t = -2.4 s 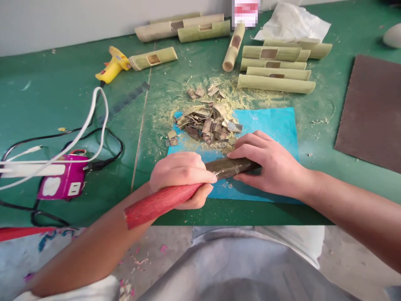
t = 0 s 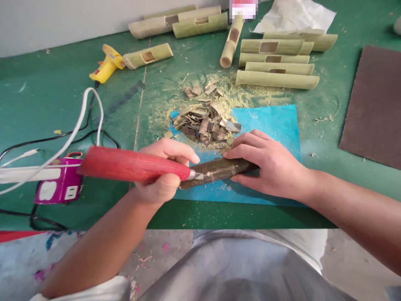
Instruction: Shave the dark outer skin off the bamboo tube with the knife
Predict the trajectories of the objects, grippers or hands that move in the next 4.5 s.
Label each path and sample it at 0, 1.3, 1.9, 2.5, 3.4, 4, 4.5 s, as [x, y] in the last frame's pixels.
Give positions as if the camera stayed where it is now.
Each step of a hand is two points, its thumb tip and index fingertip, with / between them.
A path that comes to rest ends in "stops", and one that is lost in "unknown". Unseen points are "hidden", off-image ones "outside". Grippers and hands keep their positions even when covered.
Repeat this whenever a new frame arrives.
red-handled carving knife: [144, 167] [163, 167] [171, 179] [176, 189] [176, 183] [177, 195] [176, 188]
left hand: [175, 188]/[193, 166] [208, 175]/[196, 161] unknown

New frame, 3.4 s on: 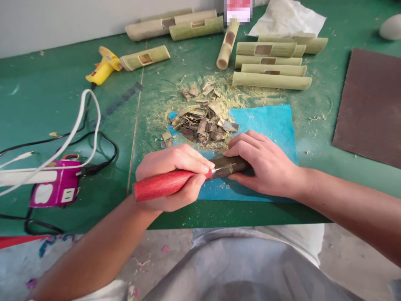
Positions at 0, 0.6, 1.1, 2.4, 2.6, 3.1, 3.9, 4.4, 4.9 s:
red-handled carving knife: [175, 181] [177, 193] [176, 187] [176, 194] [182, 188] [227, 164] [176, 177] [170, 169] [160, 170]
left hand: [207, 170]/[211, 178] [211, 181]/[215, 185] [209, 178]/[211, 183] [200, 184]/[207, 182] [215, 178]/[223, 184] [247, 164]/[235, 177] [220, 167]/[211, 156] [207, 172]/[204, 165] [199, 168]/[206, 167]
right hand: [229, 173]/[227, 159] [228, 173]/[227, 161] [229, 174]/[228, 160] [228, 174]/[226, 159] [227, 174]/[226, 160] [228, 171]/[234, 165] [228, 173]/[228, 161] stops

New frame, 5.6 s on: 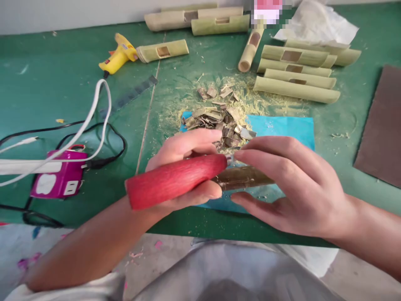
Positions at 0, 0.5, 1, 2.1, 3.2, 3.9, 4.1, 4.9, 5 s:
red-handled carving knife: [180, 177] [201, 166] [325, 136] [289, 160] [299, 167] [305, 170] [298, 174] [297, 172] [296, 170]
dark-skinned bamboo tube: [238, 178] [236, 175] [235, 174] [228, 170] stops
left hand: [221, 194]/[219, 135] [228, 179]/[225, 134] [212, 179]/[215, 175] [213, 173]/[219, 168] [212, 174]/[219, 170] [211, 174]/[218, 170] [212, 174]/[218, 170] stops
right hand: [234, 191]/[234, 160] [233, 166]/[225, 156] [260, 162]/[267, 145] [250, 174]/[245, 166] [259, 171]/[254, 170] [261, 172]/[259, 172] [252, 175]/[247, 175] stops

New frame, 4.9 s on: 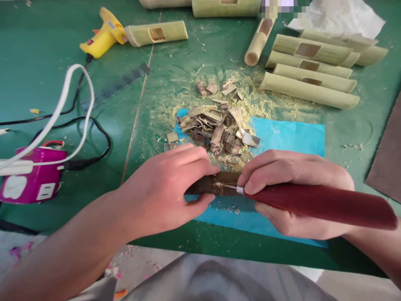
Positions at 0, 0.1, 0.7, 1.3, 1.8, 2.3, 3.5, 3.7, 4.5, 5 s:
red-handled carving knife: [313, 202] [312, 200] [316, 206] [314, 208] [320, 206] [339, 198] [323, 202] [318, 203] [321, 203] [316, 205]
right hand: [252, 199]/[249, 197] [252, 197]/[249, 196] [260, 195]/[258, 200] [255, 200]/[250, 205] [259, 194]/[255, 205] [286, 193]/[288, 200] [254, 208]/[254, 198] [249, 217]/[245, 196] [251, 203]/[253, 201] [249, 210]/[246, 199]

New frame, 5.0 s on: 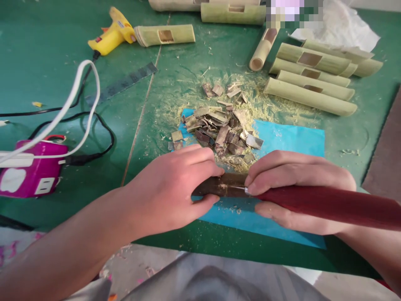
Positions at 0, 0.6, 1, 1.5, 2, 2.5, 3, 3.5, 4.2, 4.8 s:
red-handled carving knife: [320, 203] [314, 206] [312, 207] [311, 208] [312, 207] [317, 201] [310, 206] [314, 205] [322, 201] [310, 205]
right hand: [254, 209]/[251, 198] [251, 210]/[249, 200] [251, 213]/[246, 200] [251, 219]/[245, 202] [249, 215]/[246, 199] [252, 212]/[248, 198] [247, 204]/[244, 199] [251, 208]/[246, 199] [253, 201]/[252, 202] [247, 206]/[244, 201]

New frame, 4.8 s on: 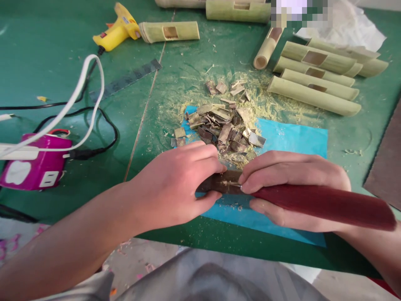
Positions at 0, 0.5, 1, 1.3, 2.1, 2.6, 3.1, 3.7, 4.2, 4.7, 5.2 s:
red-handled carving knife: [313, 201] [316, 198] [316, 198] [314, 202] [319, 204] [330, 212] [326, 203] [330, 201] [326, 201] [335, 197] [317, 200]
right hand: [249, 202]/[247, 197] [251, 206]/[249, 198] [251, 207]/[247, 195] [250, 207]/[246, 197] [253, 199]/[251, 197] [265, 198]/[265, 202] [256, 198]/[254, 198] [262, 195]/[262, 196] [257, 198]/[257, 198] [265, 191]/[267, 193] [253, 209]/[250, 194]

